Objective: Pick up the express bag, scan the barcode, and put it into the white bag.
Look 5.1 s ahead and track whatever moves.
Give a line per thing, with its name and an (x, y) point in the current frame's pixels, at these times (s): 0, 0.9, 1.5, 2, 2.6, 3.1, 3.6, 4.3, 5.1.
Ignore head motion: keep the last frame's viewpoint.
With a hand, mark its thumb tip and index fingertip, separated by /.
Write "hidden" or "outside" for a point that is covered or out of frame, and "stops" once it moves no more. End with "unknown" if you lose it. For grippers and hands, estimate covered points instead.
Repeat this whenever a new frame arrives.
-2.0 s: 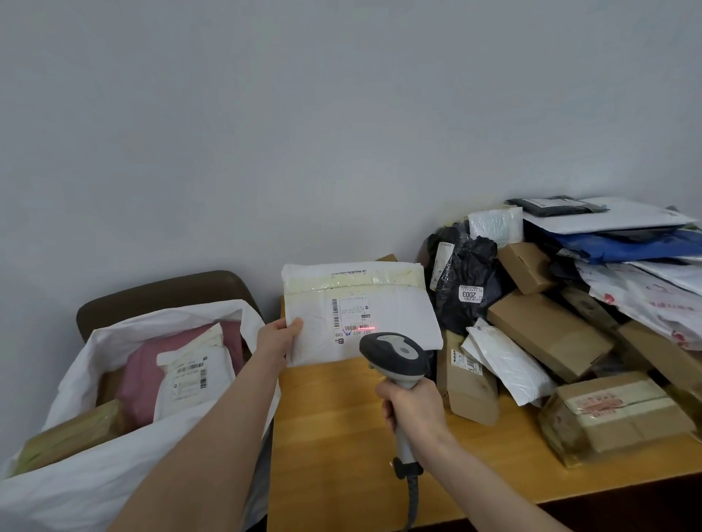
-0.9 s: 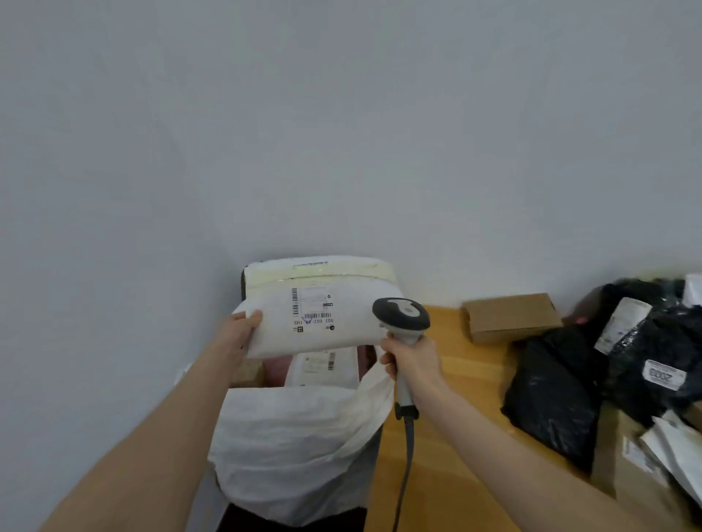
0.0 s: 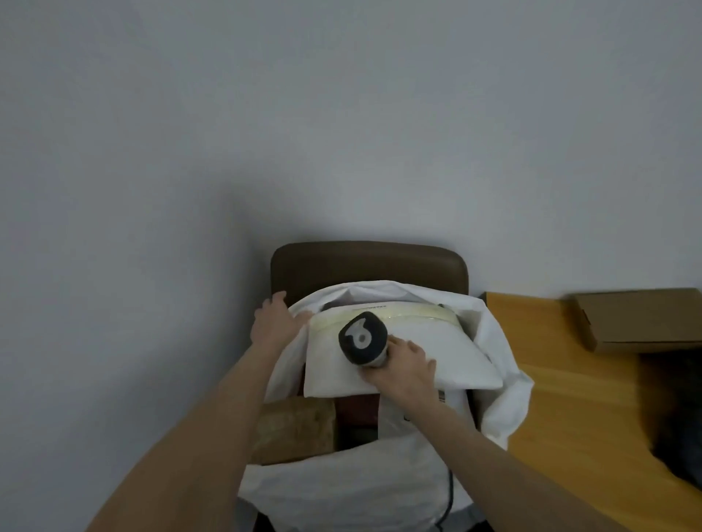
handheld barcode scanner: (366, 344) (362, 329) (430, 364) (523, 395) (496, 387) (489, 368) (534, 296) (530, 291) (539, 350)
white mailer with yellowish tape: (397, 349) (383, 346) (377, 349) (371, 351) stops
large white woven sack: (378, 422) (358, 400) (367, 450) (381, 444) (365, 444) (359, 428) (358, 392) (354, 400) (356, 413)
left hand: (310, 309)/(282, 292) (285, 276)/(279, 257) (367, 398)/(355, 382) (401, 379)/(402, 369) (309, 371)/(276, 343) (265, 335)/(254, 341) (236, 243)/(234, 245) (215, 248)/(220, 248) (240, 300)/(207, 276)
right hand: (360, 361)/(374, 341) (362, 351)/(367, 344) (418, 384)/(421, 381) (497, 397)/(506, 399) (467, 383)/(483, 393) (476, 384)/(477, 381) (514, 316)/(522, 309) (510, 311)/(519, 301) (528, 371)/(533, 365)

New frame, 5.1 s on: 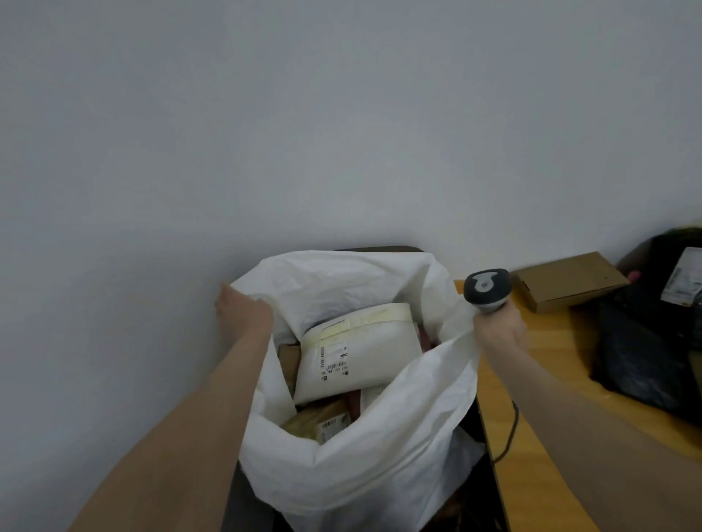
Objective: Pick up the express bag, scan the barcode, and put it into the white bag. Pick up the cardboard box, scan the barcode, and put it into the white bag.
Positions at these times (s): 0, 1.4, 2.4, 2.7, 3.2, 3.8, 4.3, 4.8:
handheld barcode scanner: (489, 301) outside (643, 276) (686, 267) outside outside outside outside
large white woven sack: (356, 406) (290, 376) stops
flat brown cardboard box: (569, 282) (569, 282) (569, 278) (591, 260) (689, 272) outside outside outside
left hand: (252, 302)/(220, 287) (640, 350)/(618, 312) (544, 284)/(524, 293) (556, 291)/(534, 276) (619, 286)/(613, 273) (685, 295)/(647, 291) outside outside/(669, 307)
right hand: (485, 318)/(487, 312) outside (622, 279)/(629, 276) (664, 260)/(669, 262) outside outside outside outside

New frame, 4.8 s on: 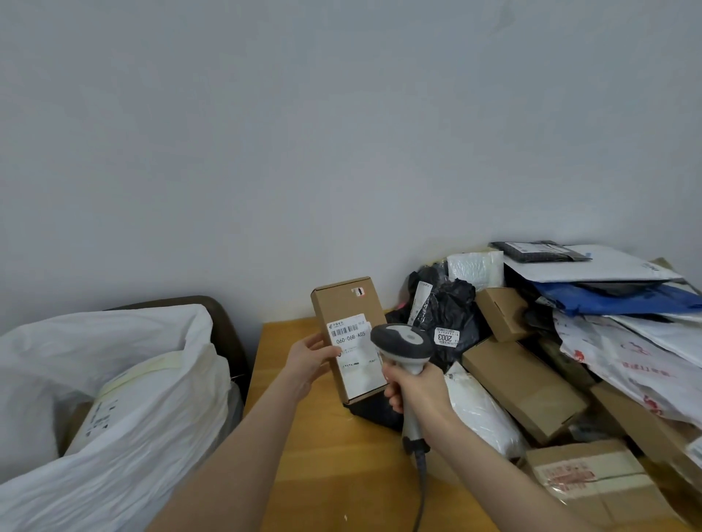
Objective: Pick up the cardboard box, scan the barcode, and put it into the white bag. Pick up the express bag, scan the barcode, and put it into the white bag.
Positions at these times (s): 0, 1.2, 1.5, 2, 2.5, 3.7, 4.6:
handheld barcode scanner: (407, 370) (391, 394) (396, 394) (380, 351) (176, 322) (206, 384) (548, 423)
large white woven sack: (115, 428) (115, 428) (115, 428) (115, 428) (115, 428) (69, 464) (177, 394)
flat brown cardboard box: (353, 340) (349, 351) (349, 352) (319, 341) (123, 343) (77, 418) (77, 418)
left hand: (342, 350)/(332, 336) (330, 359)/(320, 349) (330, 359)/(320, 348) (294, 350)/(285, 343) (75, 359)/(81, 352) (159, 359)/(165, 341) (458, 381)/(453, 354)
right hand: (384, 369)/(386, 378) (368, 401)/(372, 411) (373, 400)/(377, 411) (356, 355)/(365, 351) (142, 326)/(157, 324) (193, 372)/(186, 383) (519, 403)/(524, 415)

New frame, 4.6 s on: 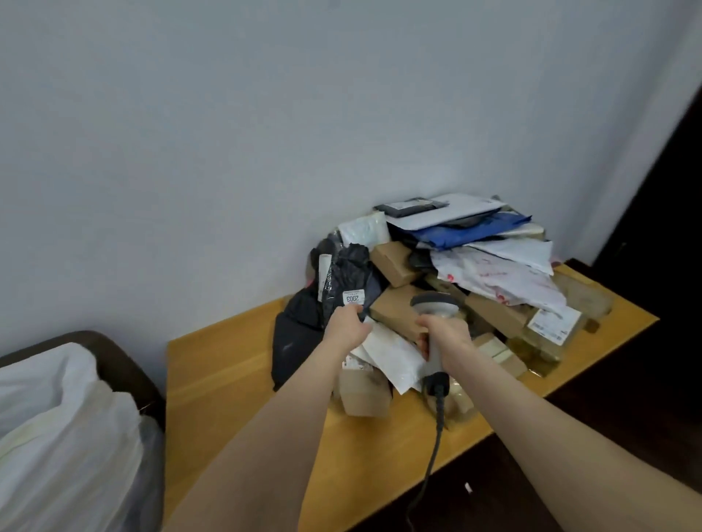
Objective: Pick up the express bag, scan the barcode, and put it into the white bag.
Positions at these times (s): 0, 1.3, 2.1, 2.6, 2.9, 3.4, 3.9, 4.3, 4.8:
handheld barcode scanner: (435, 330) (464, 200) (461, 216) (392, 256) (361, 290) (349, 322) (348, 328) (344, 328) (252, 318)
small black bubble mailer: (410, 206) (437, 193) (436, 198) (352, 247) (316, 286) (308, 312) (302, 319) (300, 319) (217, 307)
white bubble mailer printed 09016: (450, 211) (489, 192) (458, 226) stops
left hand: (367, 324)/(359, 305) (434, 233)/(431, 232) (412, 215)/(407, 215) (326, 262)/(324, 261) (294, 305)/(291, 301) (283, 332)/(284, 329) (277, 339)/(278, 335) (272, 340)/(273, 337) (195, 332)/(200, 329)
right hand: (413, 323)/(418, 331) (449, 197)/(454, 200) (446, 213)/(449, 217) (374, 251)/(379, 254) (344, 296)/(345, 302) (333, 331)/(337, 339) (331, 339)/(336, 346) (329, 339)/(333, 344) (232, 331)/(237, 336)

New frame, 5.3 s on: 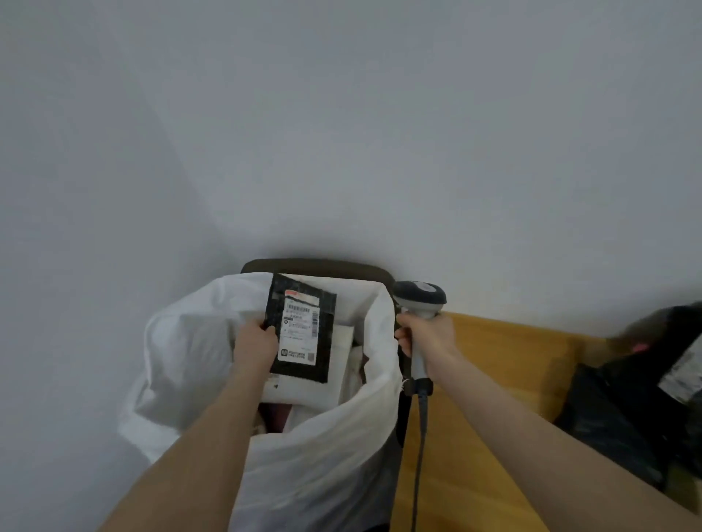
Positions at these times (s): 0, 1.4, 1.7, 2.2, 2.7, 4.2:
handheld barcode scanner: (419, 322) outside outside outside outside outside
small black bubble mailer: (299, 327) hidden hidden hidden (341, 367) (341, 367)
white bubble mailer printed 09016: outside outside outside outside outside (679, 381)
left hand: (272, 330)/(275, 331) outside outside outside outside (637, 380)/(615, 368)
right hand: (399, 323)/(400, 326) outside outside outside outside outside

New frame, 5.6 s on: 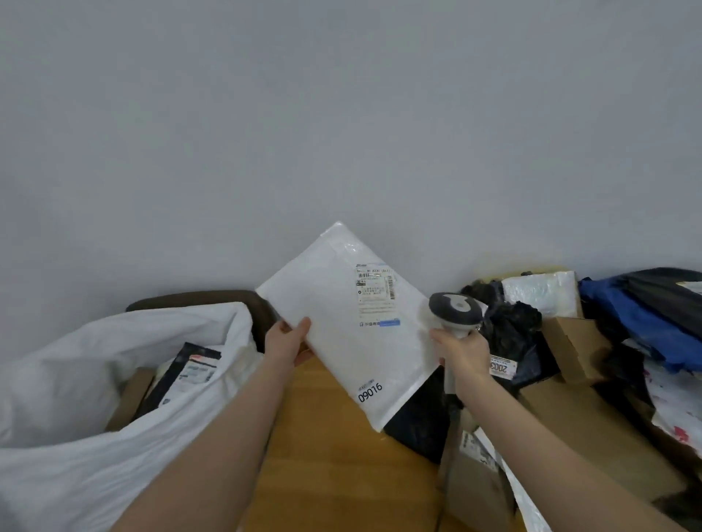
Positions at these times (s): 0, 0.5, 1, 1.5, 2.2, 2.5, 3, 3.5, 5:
handheld barcode scanner: (455, 331) (277, 313) (170, 338) (241, 335) (532, 468) (689, 475) outside outside outside
white bubble mailer printed 09016: (356, 324) (166, 340) (83, 391) (120, 388) (152, 405) hidden hidden hidden hidden
dark gray plastic express bag: (669, 298) (669, 298) (669, 298) (669, 298) (669, 298) (669, 298) (669, 298) outside (572, 336)
left hand: (308, 319)/(304, 320) (146, 356)/(138, 361) (135, 377)/(138, 360) (189, 361)/(191, 345) (449, 403)/(447, 372) (567, 420)/(557, 388) outside (697, 344)/(696, 348) (560, 331)/(550, 329)
right hand: (429, 330)/(441, 333) (263, 330)/(269, 317) (152, 352)/(166, 341) (224, 337)/(227, 340) (497, 451)/(501, 463) (646, 455)/(651, 463) outside outside (686, 381)/(688, 392)

